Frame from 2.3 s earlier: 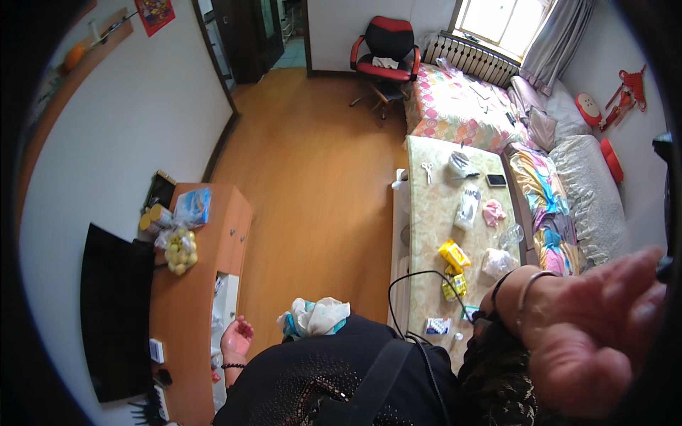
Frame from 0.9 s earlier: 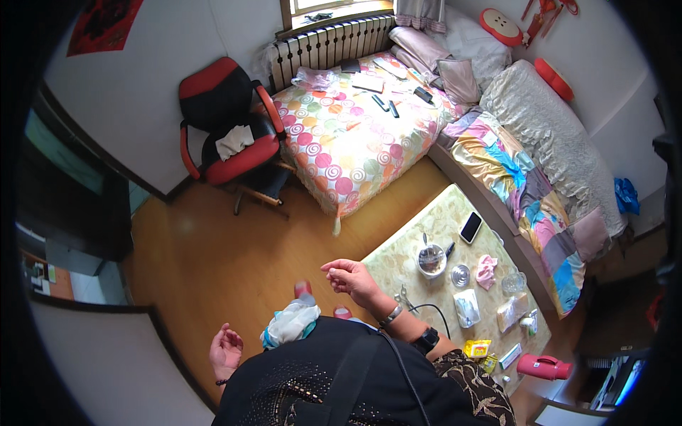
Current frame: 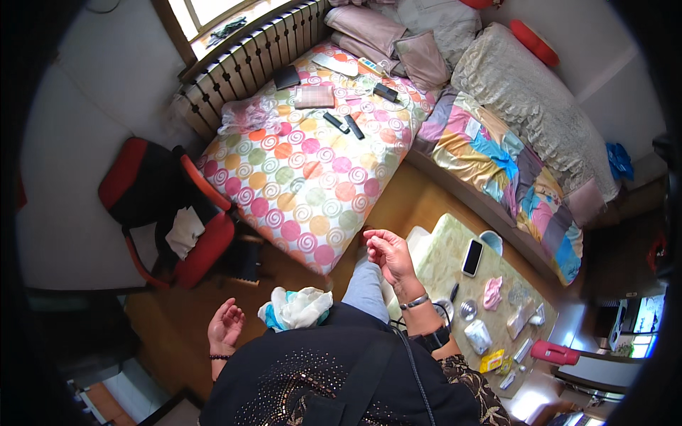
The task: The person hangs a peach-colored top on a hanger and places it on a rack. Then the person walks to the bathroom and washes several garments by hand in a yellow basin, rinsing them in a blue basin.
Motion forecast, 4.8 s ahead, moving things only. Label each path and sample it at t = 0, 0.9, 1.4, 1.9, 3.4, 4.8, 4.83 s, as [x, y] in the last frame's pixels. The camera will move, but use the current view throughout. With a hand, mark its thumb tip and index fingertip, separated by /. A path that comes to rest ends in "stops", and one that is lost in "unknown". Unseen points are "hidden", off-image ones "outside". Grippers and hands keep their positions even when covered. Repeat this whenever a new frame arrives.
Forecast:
left hand: [226, 305]/[231, 301] [309, 201]/[318, 199] [378, 160]/[383, 162] [393, 154]/[397, 156] [372, 252]/[367, 243] [258, 423]/[252, 419] [255, 425]/[249, 422]
right hand: [373, 238]/[367, 235] [431, 137]/[427, 137] [442, 118]/[438, 119] [438, 113]/[434, 116] [365, 122]/[361, 126] [168, 345]/[170, 347] [162, 349]/[165, 351]

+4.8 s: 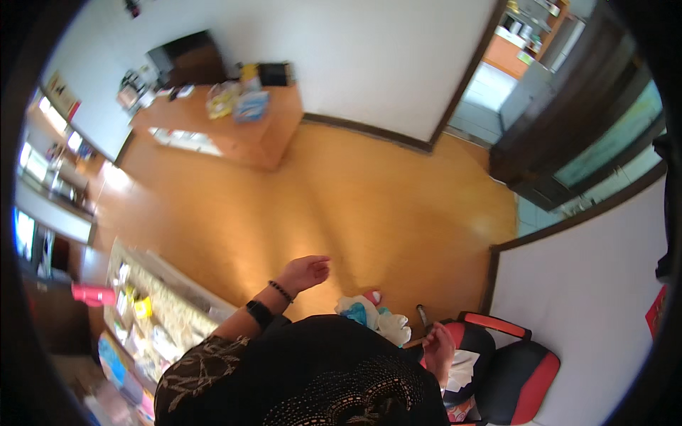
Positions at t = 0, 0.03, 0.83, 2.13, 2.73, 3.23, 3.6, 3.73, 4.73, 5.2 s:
small pink plastic stool: hidden hidden [565, 250] [565, 250] [565, 250] [565, 250] [565, 250] [565, 250] [572, 210] [568, 230]
left hand: [317, 258]/[325, 261] [320, 250]/[328, 252] [454, 111]/[458, 115] [568, 158]/[568, 163] [590, 187]/[589, 191] [602, 209]/[602, 212] [603, 222]/[600, 225] [598, 226]/[594, 227] [602, 222]/[599, 221] [630, 224]/[627, 221]
right hand: [438, 332]/[436, 326] [446, 321]/[443, 316] [529, 197]/[526, 196] [579, 182]/[578, 182] [596, 214]/[595, 215] [610, 237]/[609, 239] [610, 256]/[609, 257] [609, 266]/[608, 267] [583, 266]/[579, 267] [591, 238]/[586, 237]

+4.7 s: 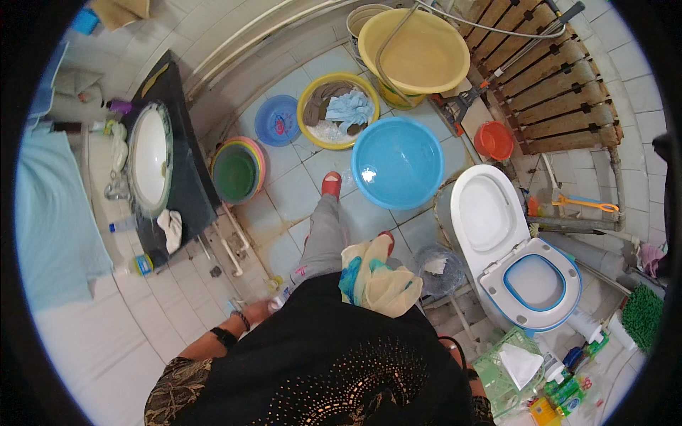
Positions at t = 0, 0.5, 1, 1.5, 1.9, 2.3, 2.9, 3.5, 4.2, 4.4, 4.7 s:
small pink plastic stool: [283, 299] [304, 271] [328, 239] [328, 239] hidden hidden hidden hidden hidden hidden hidden
olive-brown garment: [325, 110] [325, 110] [325, 110] [322, 110] [328, 117] [331, 124] [333, 122] [320, 117] [335, 120] [335, 124] [337, 127]
left hand: [278, 310]/[276, 305] [198, 279]/[200, 282] [323, 175]/[326, 170] [315, 122]/[317, 113] [330, 124]/[329, 107] [326, 127]/[327, 124] [333, 124]/[326, 115] [316, 101]/[318, 102] [316, 112]/[319, 109] [325, 129]/[326, 120] [326, 132]/[330, 127]
right hand: [417, 333]/[413, 324] [370, 358]/[369, 355] [399, 223]/[399, 218] [377, 202]/[377, 201] [374, 200]/[377, 190] [369, 206]/[372, 199] [368, 160]/[367, 158] [343, 137]/[348, 129] [353, 122]/[352, 113] [347, 133]/[344, 120] [339, 137]/[333, 127]

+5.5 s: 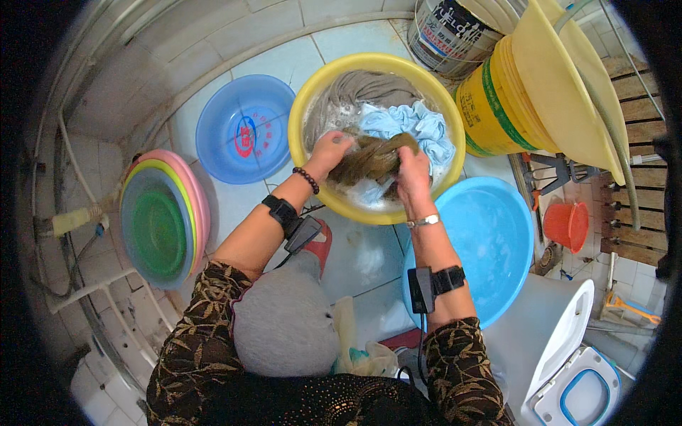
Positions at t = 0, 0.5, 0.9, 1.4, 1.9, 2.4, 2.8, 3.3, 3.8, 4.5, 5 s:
olive-brown garment: [370, 159] [350, 162] [356, 158] [351, 148] [352, 148] [354, 141] [350, 145] [340, 145] [344, 140] [354, 152] [375, 158]
left hand: [351, 140]/[345, 139] [357, 128]/[377, 141] [361, 139]/[372, 143] [339, 132]/[331, 122] [350, 145]/[342, 139] [348, 121]/[366, 132] [354, 139]/[362, 144] [338, 140]/[337, 136] [350, 138]/[352, 138] [363, 141]/[372, 142] [393, 196]/[397, 172]
right hand: [401, 146]/[396, 140] [348, 178]/[356, 157] [356, 165]/[363, 163] [374, 192]/[362, 165] [360, 188]/[362, 188] [352, 160]/[356, 148] [352, 154]/[355, 158] [358, 185]/[351, 168] [368, 164]/[363, 158] [363, 160]/[362, 166] [395, 148]/[398, 138]

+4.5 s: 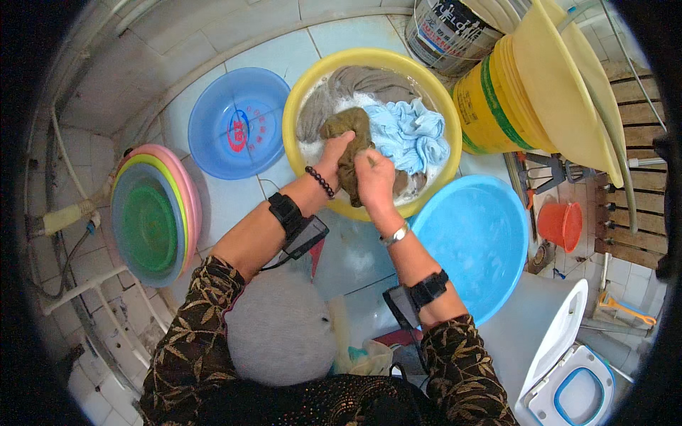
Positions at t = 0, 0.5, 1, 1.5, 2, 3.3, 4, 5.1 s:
olive-brown garment: [350, 147] [371, 153] [355, 165] [359, 166] [351, 164] [356, 165] [345, 175] [355, 164]
left hand: [359, 137]/[369, 138] [389, 193]/[393, 168] [352, 127]/[370, 141] [351, 135]/[358, 143] [342, 169]/[340, 160] [348, 133]/[356, 139] [337, 170]/[331, 170] [350, 138]/[357, 144]
right hand: [359, 156]/[358, 162] [392, 144]/[395, 134] [339, 173]/[347, 160] [370, 137]/[380, 134] [351, 176]/[350, 164] [373, 125]/[381, 133] [350, 175]/[351, 174] [376, 124]/[380, 129]

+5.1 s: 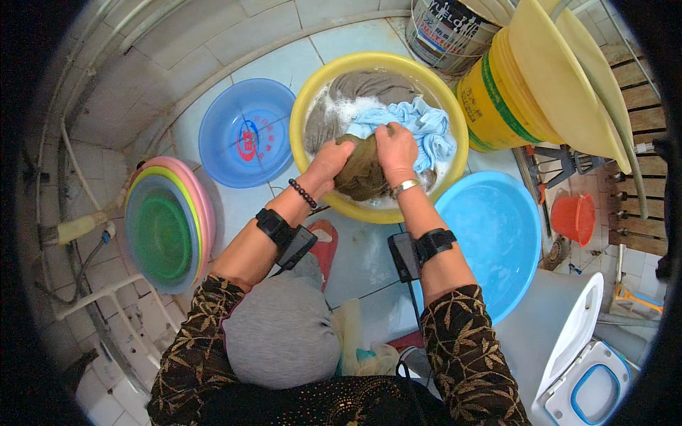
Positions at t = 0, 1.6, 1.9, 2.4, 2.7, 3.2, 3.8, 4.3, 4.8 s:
olive-brown garment: [362, 167] [348, 153] [360, 140] [353, 173] [351, 182] [353, 158] [344, 164] [331, 161] [356, 155]
left hand: [356, 141]/[363, 147] [353, 134]/[367, 134] [348, 116]/[347, 104] [350, 175]/[350, 169] [351, 173]/[352, 164] [363, 122]/[363, 110] [346, 178]/[358, 172] [347, 172]/[349, 167] [343, 130]/[353, 112]
right hand: [380, 126]/[385, 131] [362, 137]/[370, 130] [390, 161]/[396, 135] [357, 187]/[360, 186] [353, 189]/[354, 186] [406, 198]/[403, 187] [426, 228]/[423, 219] [447, 241]/[444, 230] [460, 259]/[457, 247]

